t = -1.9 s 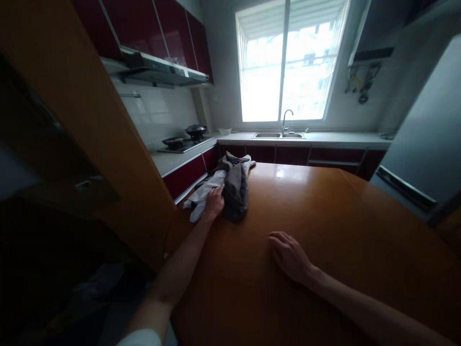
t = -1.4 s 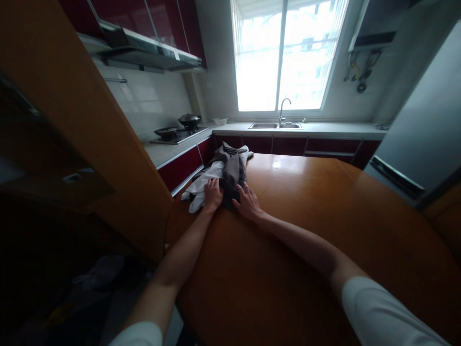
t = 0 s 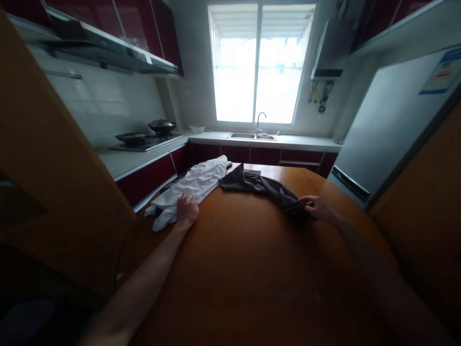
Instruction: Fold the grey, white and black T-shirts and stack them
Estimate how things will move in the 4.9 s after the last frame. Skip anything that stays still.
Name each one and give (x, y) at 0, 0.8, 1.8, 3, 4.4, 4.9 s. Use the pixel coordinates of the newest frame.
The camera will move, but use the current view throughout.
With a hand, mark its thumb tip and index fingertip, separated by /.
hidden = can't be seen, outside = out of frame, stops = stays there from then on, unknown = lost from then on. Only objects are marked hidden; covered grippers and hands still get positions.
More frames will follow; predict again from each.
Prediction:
grey T-shirt with lettering: (267, 186) (273, 188) (272, 188) (265, 228) (238, 241) (256, 229)
left hand: (194, 205)/(196, 196) (239, 220)/(245, 212) (232, 220)/(239, 215) (255, 182)/(256, 182) (212, 208)/(212, 199) (218, 204)/(222, 190)
right hand: (305, 209)/(298, 204) (315, 217)/(310, 211) (308, 239)/(304, 222) (278, 234)/(274, 225) (240, 215)/(246, 207) (292, 213)/(286, 214)

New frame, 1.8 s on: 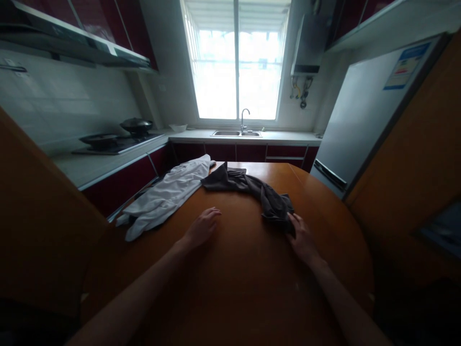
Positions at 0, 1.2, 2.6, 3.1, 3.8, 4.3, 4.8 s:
grey T-shirt with lettering: (254, 185) (249, 226) (223, 243) (240, 228) (249, 201) (267, 202) (274, 199)
left hand: (214, 221)/(222, 215) (238, 180)/(240, 180) (195, 211)/(194, 202) (199, 206)/(203, 191) (205, 192)/(205, 188) (220, 200)/(219, 193) (208, 176)/(211, 174)
right hand: (290, 232)/(287, 216) (262, 230)/(258, 222) (223, 216)/(230, 207) (274, 209)/(269, 210) (231, 240)/(237, 219) (315, 194)/(308, 186) (343, 197)/(334, 188)

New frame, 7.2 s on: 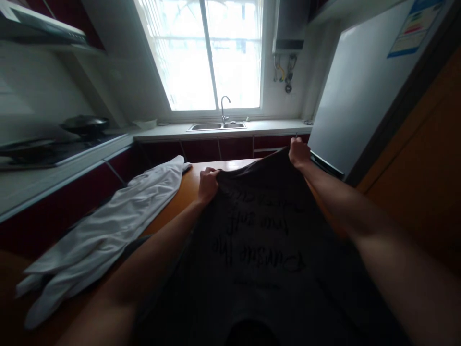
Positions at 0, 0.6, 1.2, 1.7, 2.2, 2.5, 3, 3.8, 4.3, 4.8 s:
grey T-shirt with lettering: (256, 240) (257, 234) (258, 239) (254, 240) (251, 240) (251, 240) (246, 253) stops
left hand: (215, 178)/(221, 172) (196, 232)/(203, 226) (185, 320)/(204, 291) (211, 188)/(209, 189) (224, 173)/(222, 173) (224, 173)/(224, 169) (207, 203)/(211, 194) (150, 277)/(147, 256) (133, 275)/(132, 252) (208, 201)/(201, 192)
right hand: (289, 146)/(289, 151) (302, 224)/(298, 216) (405, 255)/(392, 238) (307, 227)/(303, 217) (274, 220)/(271, 217) (274, 222)/(271, 221) (279, 224)/(274, 217) (287, 219)/(289, 208) (271, 212)/(271, 202) (264, 196)/(271, 188)

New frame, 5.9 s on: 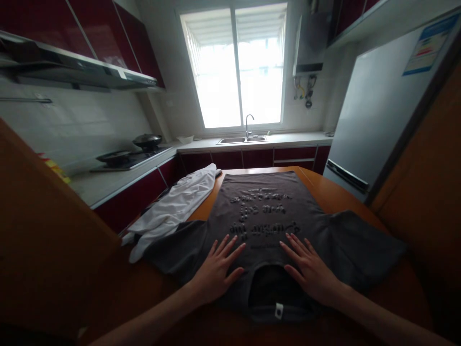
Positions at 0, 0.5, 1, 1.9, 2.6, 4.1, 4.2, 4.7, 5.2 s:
left hand: (243, 270)/(247, 245) (255, 278)/(261, 261) (248, 326)/(253, 324) (239, 304)/(248, 293) (251, 317)/(257, 325) (229, 269)/(229, 251) (225, 270)/(223, 251) (236, 291)/(240, 264) (238, 333)/(248, 313)
right hand: (286, 267)/(279, 244) (281, 241)/(274, 228) (282, 256)/(285, 264) (307, 294)/(299, 289) (310, 318)/(306, 325) (320, 282)/(315, 263) (320, 282)/(317, 262) (321, 290)/(316, 265) (331, 298)/(324, 279)

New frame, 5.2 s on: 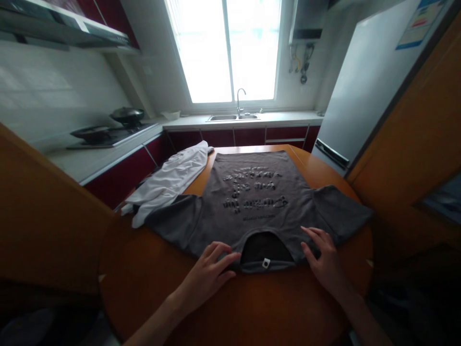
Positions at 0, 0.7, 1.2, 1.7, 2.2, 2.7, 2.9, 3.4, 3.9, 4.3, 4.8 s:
left hand: (232, 269)/(240, 256) (191, 256)/(199, 253) (199, 237)/(204, 231) (232, 225)/(229, 211) (210, 212)/(213, 203) (155, 221)/(146, 227) (158, 223)/(150, 227) (156, 225)/(154, 225) (169, 201)/(170, 193) (211, 201)/(214, 196) (213, 200)/(210, 199)
right hand: (303, 242)/(299, 231) (316, 251)/(313, 251) (311, 238)/(309, 238) (261, 207)/(255, 203) (245, 208)/(241, 202) (247, 206)/(243, 200) (247, 206)/(243, 201) (247, 205)/(242, 202) (245, 207)/(239, 204) (242, 212)/(234, 206) (233, 229)/(228, 231)

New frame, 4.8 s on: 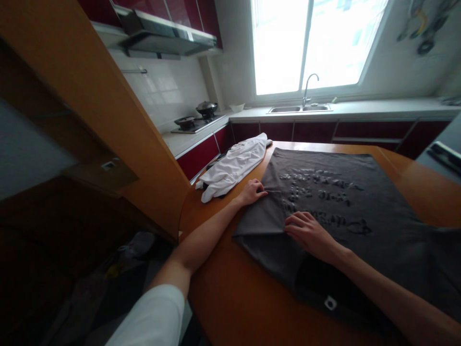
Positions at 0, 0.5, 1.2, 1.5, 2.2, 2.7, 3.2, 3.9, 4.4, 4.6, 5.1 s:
left hand: (267, 194)/(264, 192) (266, 193)/(265, 192) (258, 182)/(260, 185) (260, 189)/(260, 186) (277, 192)/(276, 193) (278, 191)/(281, 189) (279, 204)/(281, 193) (266, 218)/(271, 206) (248, 237)/(253, 226) (246, 242)/(252, 225) (245, 239)/(243, 243)
right hand: (288, 233)/(283, 233) (299, 230)/(287, 233) (302, 229)/(287, 230) (298, 226)/(287, 227) (293, 231)/(290, 236) (291, 232)/(289, 231) (289, 236)/(284, 234) (289, 236)/(284, 235) (291, 232)/(285, 234) (296, 227)/(285, 228) (292, 233)/(289, 237)

